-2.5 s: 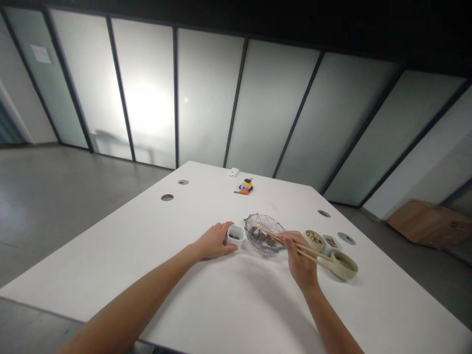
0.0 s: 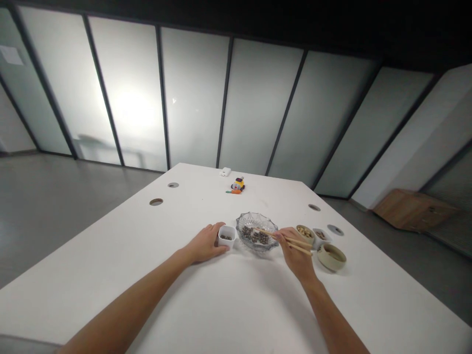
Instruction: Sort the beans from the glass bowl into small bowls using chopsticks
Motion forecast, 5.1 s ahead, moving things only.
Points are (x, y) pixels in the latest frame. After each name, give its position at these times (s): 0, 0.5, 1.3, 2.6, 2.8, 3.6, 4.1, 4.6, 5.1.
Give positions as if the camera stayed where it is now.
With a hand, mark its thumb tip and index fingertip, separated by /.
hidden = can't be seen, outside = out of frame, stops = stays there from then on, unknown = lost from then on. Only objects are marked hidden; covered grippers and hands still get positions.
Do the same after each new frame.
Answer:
pair of wooden chopsticks: (286, 241) (281, 241) (278, 243) (277, 243) (279, 239) (277, 244) (283, 243) stops
right hand: (277, 233)/(271, 239) (272, 235)/(268, 239) (268, 238)/(264, 239) (267, 237)/(263, 240) (273, 234)/(268, 237) (266, 238)/(264, 244) (276, 235)/(271, 241) (275, 236)/(271, 242) (272, 235)/(270, 243)

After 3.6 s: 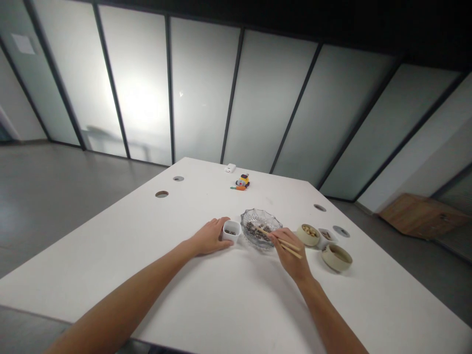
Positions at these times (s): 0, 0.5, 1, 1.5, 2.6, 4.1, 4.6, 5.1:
right hand: (270, 235)/(267, 240) (280, 232)/(275, 238) (279, 232)/(275, 239) (276, 232)/(273, 240) (275, 234)/(270, 237) (272, 234)/(266, 237) (270, 235)/(266, 239) (275, 234)/(268, 237)

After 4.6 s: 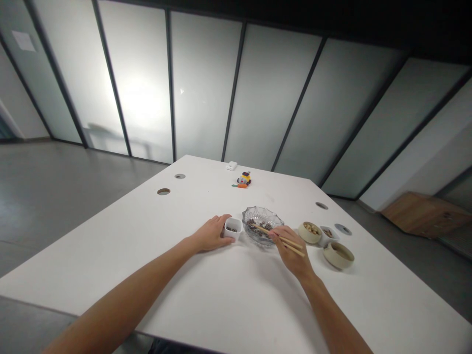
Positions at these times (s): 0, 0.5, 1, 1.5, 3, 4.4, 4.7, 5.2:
right hand: (271, 232)/(268, 237) (277, 231)/(270, 234) (275, 230)/(272, 236) (277, 230)/(272, 234) (273, 230)/(268, 234) (281, 229)/(273, 233) (281, 229)/(275, 235) (276, 229)/(272, 235)

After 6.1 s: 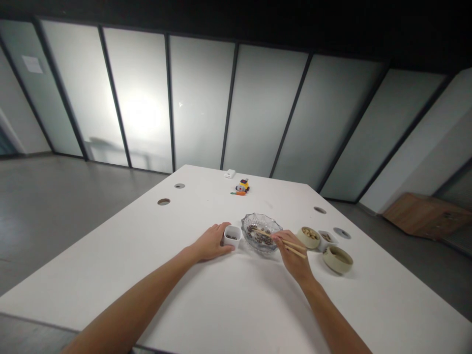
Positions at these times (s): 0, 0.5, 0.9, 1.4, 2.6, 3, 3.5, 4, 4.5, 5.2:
right hand: (274, 236)/(269, 240) (274, 236)/(269, 240) (278, 234)/(274, 242) (279, 235)/(273, 240) (271, 238)/(266, 242) (270, 239)/(266, 240) (266, 239)/(262, 243) (268, 239)/(265, 243) (266, 241)/(262, 243) (269, 239)/(263, 241)

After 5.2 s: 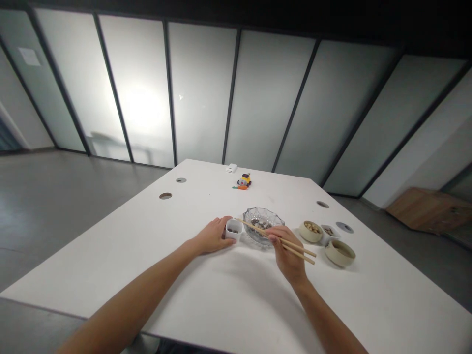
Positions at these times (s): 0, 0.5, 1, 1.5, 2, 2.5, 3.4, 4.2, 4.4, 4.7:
pair of wooden chopsticks: (279, 240) (280, 235) (285, 235) (286, 235) (286, 236) (290, 231) stops
right hand: (270, 232)/(264, 235) (273, 229)/(269, 233) (277, 228)/(271, 232) (282, 228)/(274, 233) (278, 229)/(275, 235) (293, 224)/(283, 229) (283, 226)/(279, 231) (283, 225)/(279, 226) (284, 225)/(281, 226) (281, 227)/(279, 229)

